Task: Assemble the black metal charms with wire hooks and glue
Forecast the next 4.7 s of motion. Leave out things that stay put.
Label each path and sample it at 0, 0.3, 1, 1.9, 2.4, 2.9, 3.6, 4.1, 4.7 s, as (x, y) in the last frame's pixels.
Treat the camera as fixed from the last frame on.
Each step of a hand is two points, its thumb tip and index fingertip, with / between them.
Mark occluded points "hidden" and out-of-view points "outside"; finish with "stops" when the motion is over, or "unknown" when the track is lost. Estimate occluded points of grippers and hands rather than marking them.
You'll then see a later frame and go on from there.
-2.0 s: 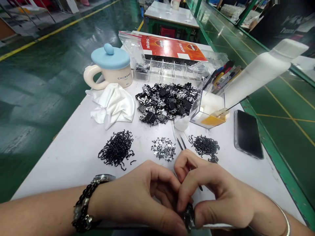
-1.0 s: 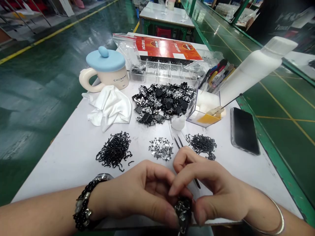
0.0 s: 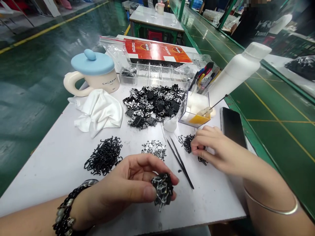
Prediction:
black and silver metal charm: (163, 189) (163, 196) (161, 182) (166, 175) (166, 172) (165, 171) (164, 168) stops
small black wire hook: (194, 151) (187, 165) (184, 163) (174, 180) (172, 177) (172, 175) (170, 170) (170, 170) (170, 168)
left hand: (158, 194)/(168, 172) (159, 207)/(169, 177) (159, 185)/(166, 165) (166, 177)/(168, 163) (167, 170)/(168, 163) (168, 171)/(168, 165) (165, 167)/(165, 162) (164, 167)/(165, 160) (165, 164)/(165, 159)
right hand: (197, 152)/(197, 157) (190, 165)/(190, 164) (189, 161)/(189, 163) (180, 178)/(180, 185) (177, 176)/(177, 180) (176, 172)/(178, 180) (174, 170)/(175, 176) (172, 170)/(175, 176) (175, 168)/(171, 167)

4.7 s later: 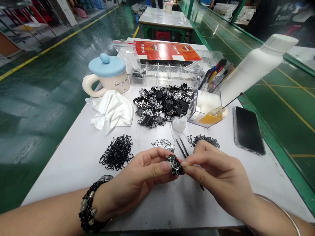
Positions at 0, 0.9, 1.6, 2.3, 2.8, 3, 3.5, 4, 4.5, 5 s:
black and silver metal charm: (174, 165) (175, 168) (174, 166) (178, 173) (176, 176) (176, 178) (174, 175) (175, 171) (173, 171) (174, 175)
left hand: (176, 162)/(175, 157) (177, 167)/(177, 160) (175, 166)/(175, 159) (176, 172)/(179, 159) (168, 186)/(193, 170) (167, 181)/(191, 171) (172, 180)/(185, 170) (176, 178)/(179, 168) (173, 172)/(172, 166) (173, 176)/(171, 170)
right hand: (186, 167)/(182, 166) (187, 167)/(184, 172) (190, 171)/(182, 172) (184, 184)/(176, 162) (181, 181)/(176, 170) (179, 182)/(175, 171) (178, 179)/(176, 169) (180, 171)/(188, 177) (189, 140)/(193, 135) (179, 131)/(183, 128)

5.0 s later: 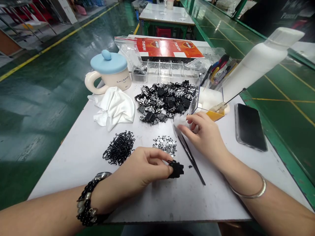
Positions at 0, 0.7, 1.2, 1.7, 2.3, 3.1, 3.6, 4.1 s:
small translucent glue bottle: (182, 122) (226, 144) (220, 149) (220, 149) (221, 159) (188, 123) (180, 121) (180, 121)
right hand: (181, 127)/(184, 124) (225, 144)/(225, 147) (216, 149)/(220, 153) (214, 149)/(219, 152) (218, 166)/(216, 161) (186, 127)/(194, 118) (234, 100)/(246, 82) unknown

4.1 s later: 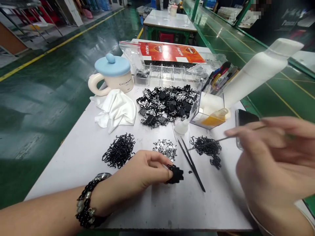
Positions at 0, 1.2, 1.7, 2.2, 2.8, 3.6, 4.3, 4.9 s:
thin metal pick: hidden (230, 146) (238, 140) (246, 134) (207, 158) (201, 152) (202, 151) (203, 157)
left hand: (172, 177)/(173, 172) (175, 173)/(173, 168) stops

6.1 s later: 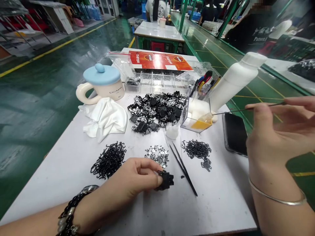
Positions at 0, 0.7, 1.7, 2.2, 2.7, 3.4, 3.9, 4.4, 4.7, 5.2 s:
black and silver metal charm: (165, 180) (166, 181) (166, 187) (169, 194) (170, 186) (173, 170) (171, 177) (167, 180) (166, 181) (194, 148)
left hand: (166, 179)/(163, 174) (166, 183)/(164, 176) (159, 193)/(171, 187) (160, 192)/(180, 186) (163, 192)/(175, 177) (162, 183)/(166, 167) (160, 185)/(166, 165) (165, 186)/(167, 180) (165, 186)/(167, 180) (140, 135)/(139, 124)

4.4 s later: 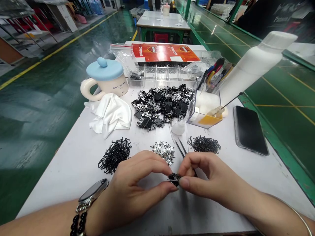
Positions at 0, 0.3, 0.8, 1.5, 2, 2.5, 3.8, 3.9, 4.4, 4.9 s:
black and silver metal charm: (174, 179) (174, 179) (203, 145) (262, 125) hidden hidden (307, 151) (307, 151) (307, 151) hidden
small translucent glue bottle: (178, 127) (178, 127) (178, 127) (178, 127) (178, 127) (178, 127) (235, 141) (234, 151) (232, 159) (231, 159)
black and silver metal charm: hidden hidden (142, 123) (145, 125) (145, 124) (161, 151) (167, 161) stops
left hand: (172, 185)/(174, 178) (172, 185)/(174, 178) (144, 130)/(144, 119) (147, 131)/(152, 121) (149, 131)/(147, 119) (158, 150)/(163, 135) (167, 164)/(169, 151) (168, 165)/(170, 151) stops
right hand: (173, 189)/(182, 183) (173, 186)/(182, 183) (204, 150)/(207, 146) (262, 130)/(268, 126) unknown

